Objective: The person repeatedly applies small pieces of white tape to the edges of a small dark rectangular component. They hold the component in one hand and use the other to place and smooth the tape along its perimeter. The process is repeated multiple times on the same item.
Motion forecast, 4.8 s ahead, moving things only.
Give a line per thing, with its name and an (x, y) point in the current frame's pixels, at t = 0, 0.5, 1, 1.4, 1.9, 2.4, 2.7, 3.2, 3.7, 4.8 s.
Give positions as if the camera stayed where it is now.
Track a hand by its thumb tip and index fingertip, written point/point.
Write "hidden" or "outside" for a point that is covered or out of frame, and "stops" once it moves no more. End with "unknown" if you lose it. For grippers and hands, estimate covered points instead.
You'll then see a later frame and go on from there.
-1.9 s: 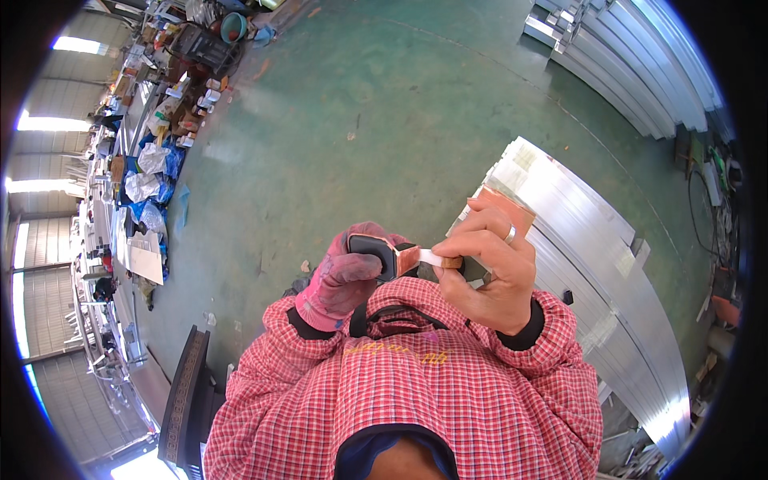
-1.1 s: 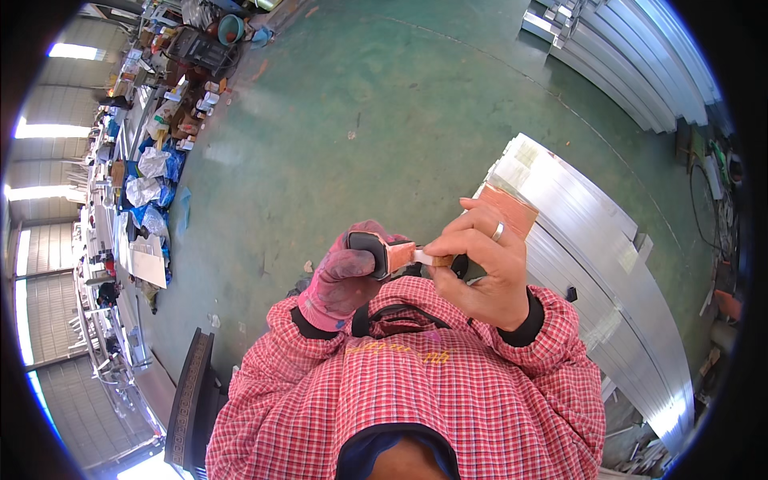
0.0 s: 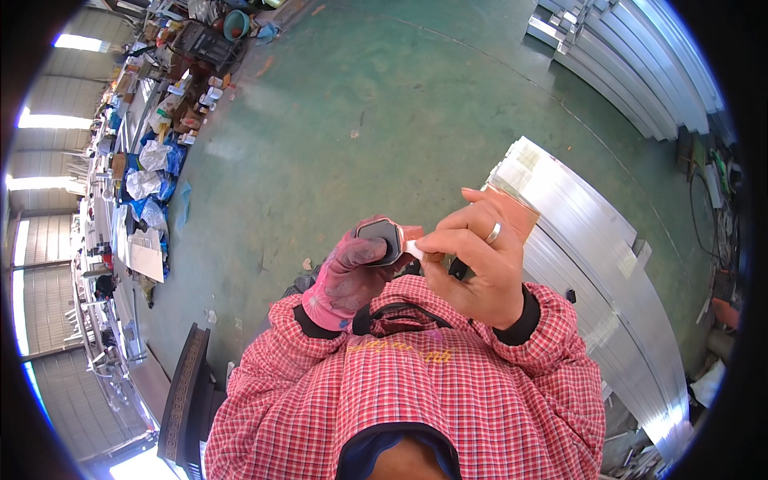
small black component with copper-colored edge: (385, 241) (385, 238) (384, 236) (374, 234) (362, 244) (367, 245) (383, 240) stops
small white-tipped applicator: (419, 251) (422, 241) (429, 236) (533, 213) (505, 237) (505, 227) (504, 215) (426, 244) (427, 242) (434, 239)
left hand: (372, 247)/(395, 229) (369, 242)/(407, 226) (362, 242)/(392, 228) (355, 241)/(375, 237) (347, 250)/(365, 247) (348, 252)/(373, 248) (365, 240)/(386, 241) (372, 243)/(401, 229) (373, 244)/(402, 231) (368, 241)/(402, 230)
right hand: (431, 251)/(431, 246) (437, 241)/(436, 238) (442, 235)/(440, 230) (534, 217)/(538, 213) (502, 240)/(506, 238) (507, 236)/(510, 238) (502, 221)/(507, 220) (434, 251)/(436, 243) (435, 249)/(439, 240) (440, 246)/(444, 238)

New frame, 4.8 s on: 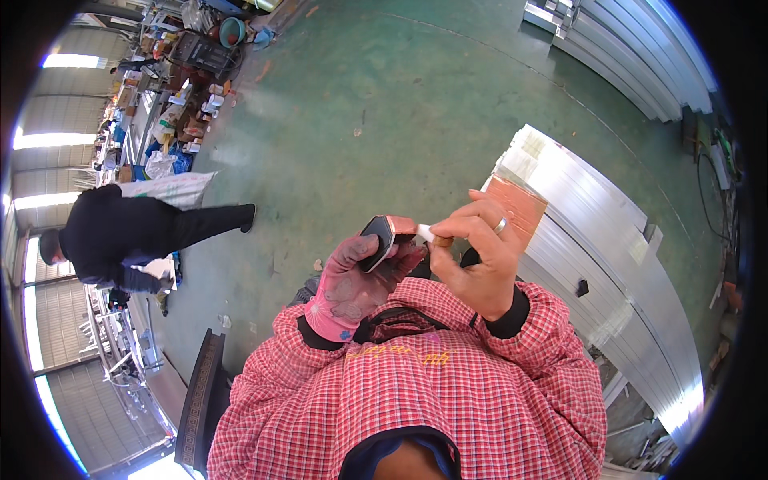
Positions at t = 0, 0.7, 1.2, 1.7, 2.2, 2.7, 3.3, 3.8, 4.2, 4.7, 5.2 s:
small black component with copper-colored edge: (385, 238) (383, 243) (381, 250) (377, 259) (379, 266) (384, 266) (385, 253) (339, 250) (312, 260) (329, 260) (373, 272)
small white-tipped applicator: (432, 235) (436, 237) (428, 247) (424, 256) (422, 261) (432, 256) (443, 245) (524, 216) (506, 230) (524, 212) (449, 263)
left hand: (364, 240)/(400, 227) (358, 246)/(395, 231) (358, 255)/(396, 239) (357, 263)/(385, 254) (360, 269)/(385, 256) (362, 271)/(389, 255) (352, 255)/(385, 243) (342, 250)/(339, 250) (323, 259)/(316, 261) (335, 238)/(327, 260) (345, 286)/(370, 260)
right hand: (439, 242)/(441, 233) (443, 246)/(445, 236) (441, 254)/(442, 244) (434, 260)/(435, 254) (432, 267)/(431, 260) (440, 261)/(441, 255) (463, 246)/(461, 238) (521, 216)/(525, 216) (505, 230)/(509, 228) (523, 212)/(525, 210) (459, 264)/(456, 253)

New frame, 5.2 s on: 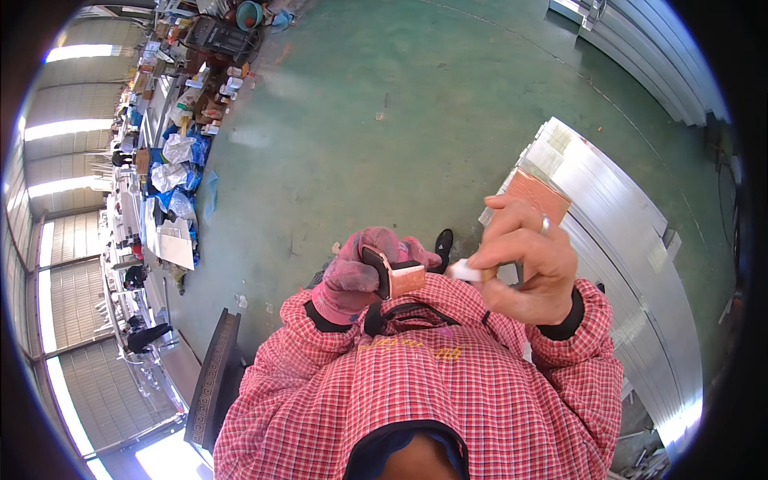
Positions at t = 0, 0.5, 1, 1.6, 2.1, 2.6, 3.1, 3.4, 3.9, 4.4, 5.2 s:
small black component with copper-colored edge: (391, 275) (397, 282) (401, 286) (406, 284) (405, 283) (402, 280) (401, 274) (399, 256) (395, 256) (396, 260) (390, 235)
small white-tipped applicator: (469, 272) (448, 287) (459, 289) (459, 297) (453, 299) (461, 284) (466, 259) (452, 259) (462, 247) (454, 251) (522, 196)
left hand: (361, 288)/(388, 263) (371, 298)/(395, 273) (382, 304)/(401, 281) (397, 302)/(403, 283) (397, 302)/(402, 286) (396, 296)/(392, 283) (393, 284)/(386, 272) (383, 268)/(385, 255) (378, 266)/(382, 253) (380, 268)/(378, 256) (375, 245)/(401, 212)
right hand: (480, 273)/(478, 264) (460, 289)/(458, 282) (467, 293)/(466, 290) (472, 299)/(469, 294) (467, 299)/(465, 296) (473, 286)/(470, 280) (477, 266)/(477, 259) (465, 264)/(464, 253) (471, 255)/(469, 245) (472, 257)/(470, 251) (526, 207)/(530, 197)

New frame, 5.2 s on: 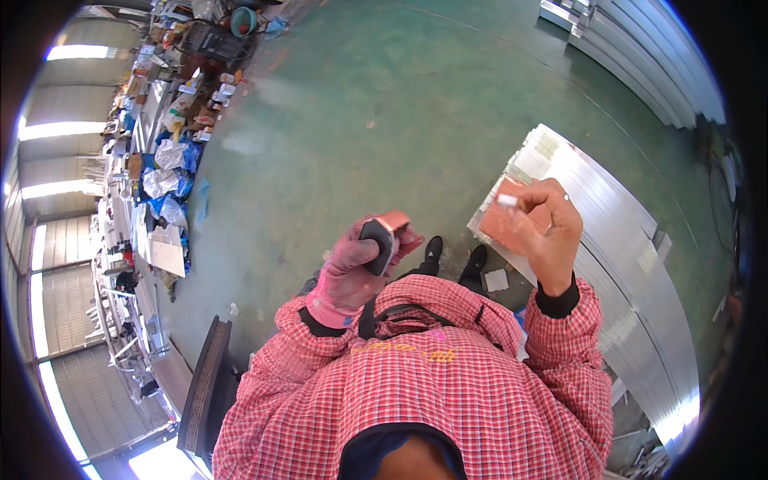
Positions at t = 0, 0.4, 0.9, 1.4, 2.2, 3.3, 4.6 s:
small black component with copper-colored edge: (382, 240) (374, 237) (373, 238) (384, 232) (412, 259) stops
small white-tipped applicator: (511, 202) (542, 223) (520, 226) (530, 222) (456, 250) stops
left hand: (367, 250)/(393, 218) (363, 246)/(384, 214) (358, 247)/(376, 242) (368, 234)/(391, 214) (398, 246)/(429, 243) stops
right hand: (515, 212)/(519, 202) (539, 222)/(542, 223) (518, 228)/(522, 226) (526, 221)/(530, 222) (469, 251)/(470, 247) (471, 249)/(472, 248) (471, 245)/(474, 244)

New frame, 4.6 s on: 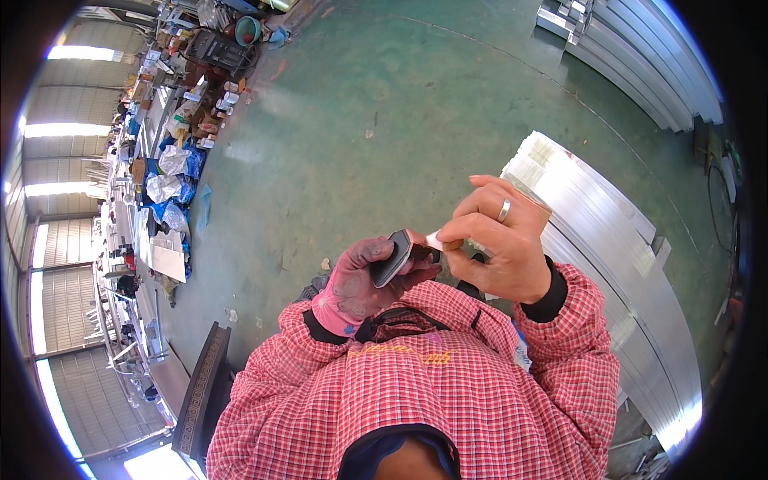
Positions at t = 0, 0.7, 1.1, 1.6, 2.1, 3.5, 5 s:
small black component with copper-colored edge: (394, 256) (393, 250) (391, 250) (385, 262) (385, 227) (389, 248) (397, 244)
small white-tipped applicator: (437, 241) (440, 240) (450, 238) (444, 257) (465, 226) (415, 245) (425, 238)
left hand: (379, 243)/(411, 241) (379, 238)/(414, 239) (370, 240)/(405, 242) (350, 251)/(379, 264) (360, 229)/(388, 229) (378, 237)/(414, 231) (382, 250)/(407, 217)
right hand: (450, 241)/(450, 238) (455, 241)/(455, 236) (461, 241)/(463, 234) (458, 257)/(455, 247) (472, 233)/(471, 223) (432, 242)/(432, 242) (436, 249)/(436, 239)

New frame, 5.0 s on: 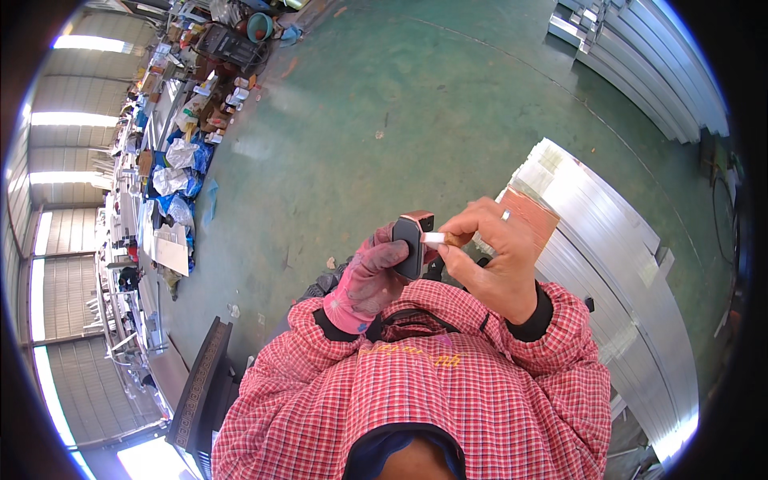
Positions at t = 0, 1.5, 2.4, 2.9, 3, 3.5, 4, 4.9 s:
small black component with copper-colored edge: (410, 244) (406, 241) (379, 231) (374, 234) (375, 233) (383, 222) (403, 220) (391, 230)
small white-tipped applicator: (439, 238) (443, 234) (535, 240) (524, 234) (523, 234) (528, 226) (495, 225) (422, 224)
left hand: (396, 249)/(421, 218) (396, 247)/(408, 226) (370, 236)/(376, 226) (361, 239)/(369, 233) (362, 238)/(371, 232) (366, 228)/(381, 224) (379, 222)/(400, 220) (369, 232)/(393, 224)
right hand: (449, 249)/(451, 239) (451, 241)/(451, 234) (533, 239)/(536, 239) (522, 235)/(526, 234) (522, 236)/(525, 235) (529, 228)/(530, 227) (494, 229)/(495, 222) (432, 236)/(430, 224)

